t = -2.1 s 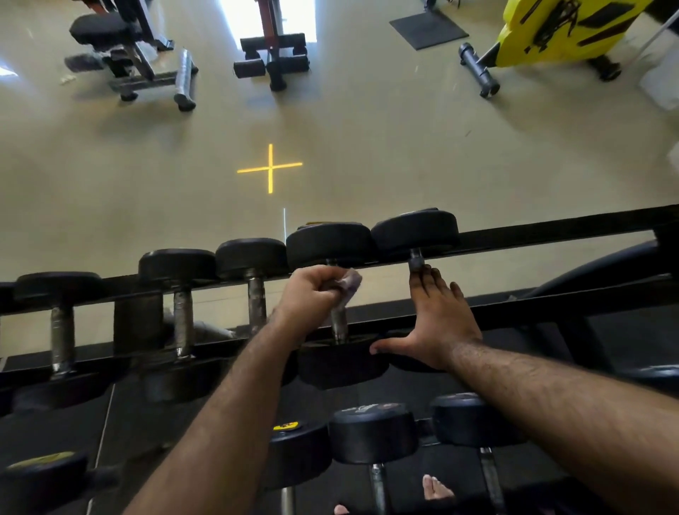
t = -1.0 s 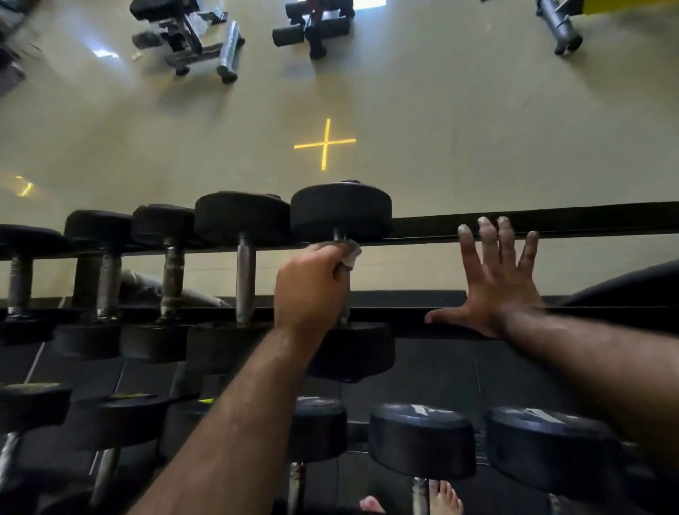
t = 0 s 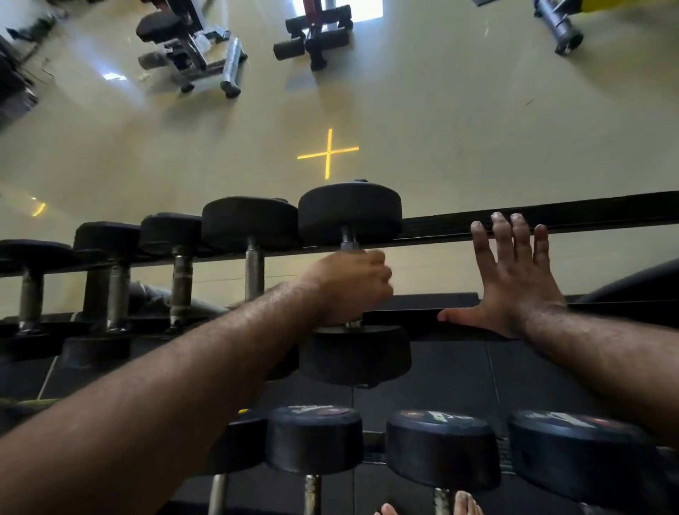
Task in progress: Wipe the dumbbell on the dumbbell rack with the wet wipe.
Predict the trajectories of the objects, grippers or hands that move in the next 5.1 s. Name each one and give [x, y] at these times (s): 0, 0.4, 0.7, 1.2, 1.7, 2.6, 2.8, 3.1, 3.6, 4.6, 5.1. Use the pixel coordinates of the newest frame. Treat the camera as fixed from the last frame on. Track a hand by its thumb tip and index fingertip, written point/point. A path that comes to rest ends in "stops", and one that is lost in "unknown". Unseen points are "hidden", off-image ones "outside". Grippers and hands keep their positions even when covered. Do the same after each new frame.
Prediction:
white wet wipe: [365, 281] [363, 272] [361, 265] [370, 320] [363, 303] [350, 274] [357, 260] [316, 255] hidden hidden [335, 304]
left hand: [372, 295]/[381, 293] [351, 306]/[362, 304] [342, 277]/[358, 269] [361, 314]/[381, 314] [321, 324]/[333, 319] [349, 278]/[358, 272] [345, 269]/[360, 261] [305, 263]/[320, 252] [326, 280]/[325, 286] [340, 273]/[353, 269] [325, 298]/[335, 298]

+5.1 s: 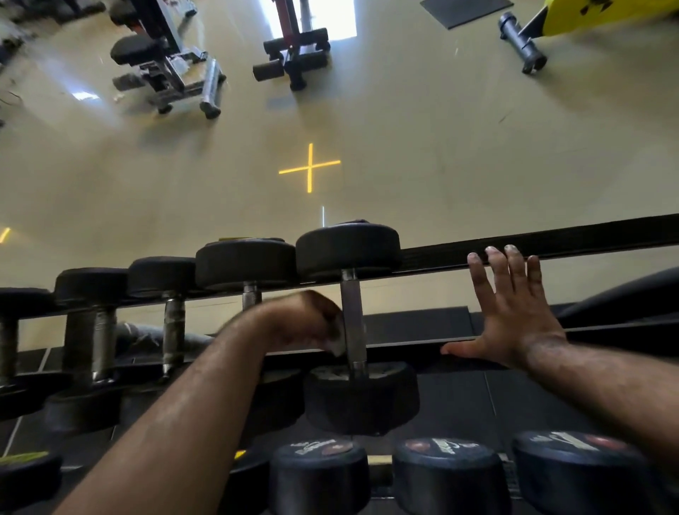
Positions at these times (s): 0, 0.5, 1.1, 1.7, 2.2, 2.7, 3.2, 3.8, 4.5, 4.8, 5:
white wet wipe: [336, 342] [333, 313] outside hidden hidden outside outside outside outside outside outside
left hand: [326, 336]/[337, 336] [315, 328]/[336, 316] outside unknown
right hand: [441, 346]/[473, 262] [441, 346]/[475, 257] outside/[272, 479] unknown

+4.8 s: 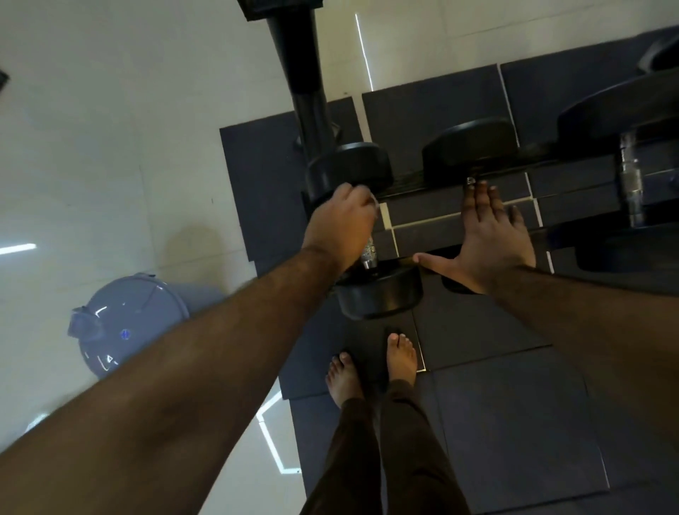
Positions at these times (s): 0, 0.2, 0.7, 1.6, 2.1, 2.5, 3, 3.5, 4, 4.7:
white wet wipe: [375, 204] [375, 221] [375, 262] [355, 255] [345, 252] [337, 233] [375, 243] [344, 251] [357, 201] [371, 252]
left hand: [368, 222]/[371, 209] [377, 265]/[388, 255] [372, 250]/[384, 245] [358, 274]/[373, 274] [339, 249]/[345, 249] [335, 236]/[341, 231] [359, 250]/[376, 242] [338, 258]/[352, 250] [354, 219]/[359, 205] [363, 261]/[374, 244]
right hand: [413, 250]/[474, 181] [415, 250]/[475, 181] [414, 254]/[474, 182] [415, 268]/[474, 189] [416, 266]/[469, 190] [416, 264]/[467, 191] [416, 264]/[466, 191] [415, 263]/[464, 193] stops

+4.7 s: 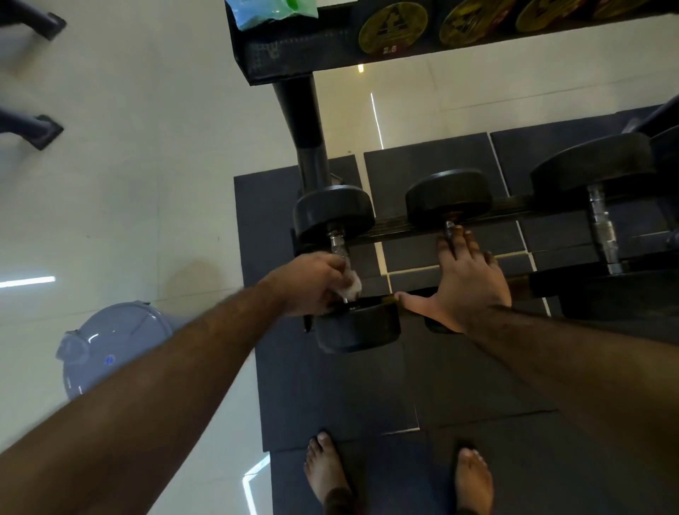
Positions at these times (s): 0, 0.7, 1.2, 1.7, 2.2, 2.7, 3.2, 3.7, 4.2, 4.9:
white wet wipe: [351, 286] [436, 245] [470, 246] [471, 267] [473, 284] [463, 252] [462, 238] [449, 252] [438, 266] hidden
left hand: [342, 293]/[355, 277] [439, 261]/[441, 256] [477, 261]/[481, 246] [461, 272]/[473, 265] [465, 280]/[476, 283] [455, 256]/[469, 250] [455, 249]/[460, 237] [441, 245]/[447, 239] [433, 282]/[453, 271] [439, 284]/[466, 277]
right hand: [392, 291]/[442, 229] [522, 272]/[537, 221] [580, 277]/[618, 216] [576, 280]/[602, 217] [571, 278]/[597, 217] [571, 280]/[595, 224] [569, 278]/[592, 223] stops

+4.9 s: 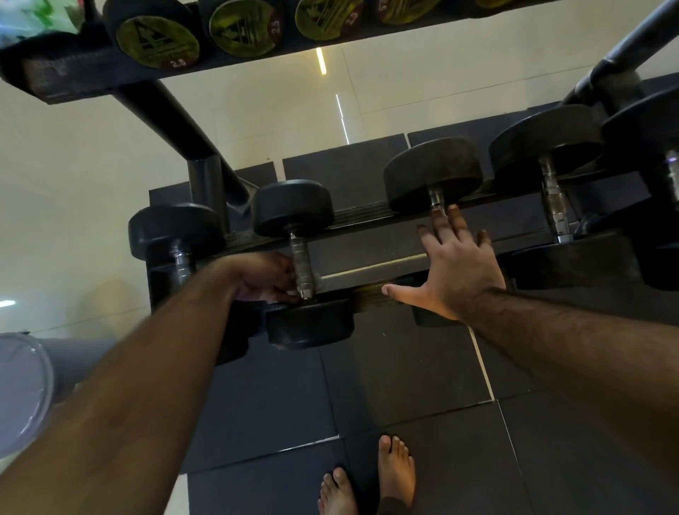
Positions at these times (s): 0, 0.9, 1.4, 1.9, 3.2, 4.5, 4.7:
white wet wipe: hidden hidden [355, 240] [453, 215] [459, 209] [452, 215] [450, 267]
left hand: [290, 296]/[312, 289] [296, 296]/[308, 297] [354, 257]/[360, 237] [460, 227]/[450, 217] [454, 210]/[460, 205] [463, 217]/[460, 214] [438, 278]/[454, 272]
right hand: [382, 284]/[423, 223] [383, 283]/[426, 222] [383, 290]/[424, 211] [536, 243]/[570, 177] [529, 245]/[547, 200] [534, 241]/[549, 192] [533, 240]/[550, 191]

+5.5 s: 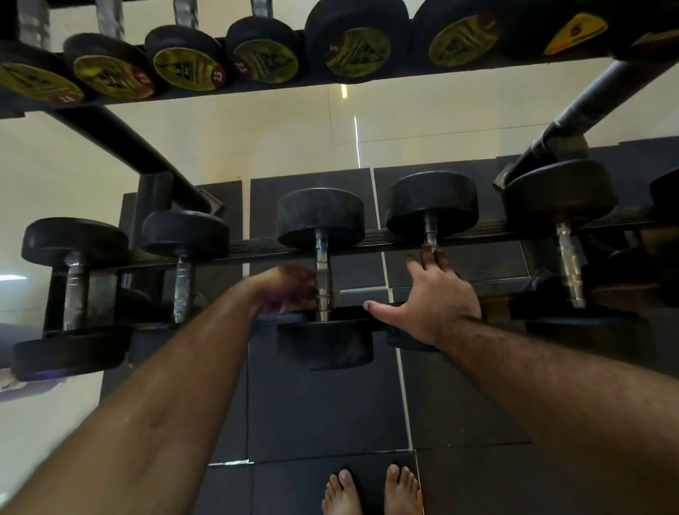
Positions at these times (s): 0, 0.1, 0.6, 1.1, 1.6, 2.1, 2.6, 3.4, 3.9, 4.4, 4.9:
white wet wipe: [324, 285] [326, 281] [334, 266] [309, 302] [299, 251] [344, 284] [332, 306] [466, 253] [453, 289] [443, 268] [440, 234]
left hand: [314, 295]/[323, 294] [306, 291]/[312, 286] [320, 277]/[336, 269] [295, 306]/[314, 304] [298, 259]/[301, 257] [332, 296]/[338, 300] [328, 302]/[337, 302] [459, 261]/[464, 252] [439, 290]/[445, 293] [435, 259]/[449, 267] [433, 231]/[437, 231]
right hand: [358, 301]/[410, 255] [358, 301]/[409, 258] [354, 300]/[407, 257] [357, 299]/[407, 255] [357, 298]/[407, 255] [357, 299]/[409, 257] [362, 304]/[409, 254] [545, 310]/[575, 254] [535, 313]/[567, 253] stops

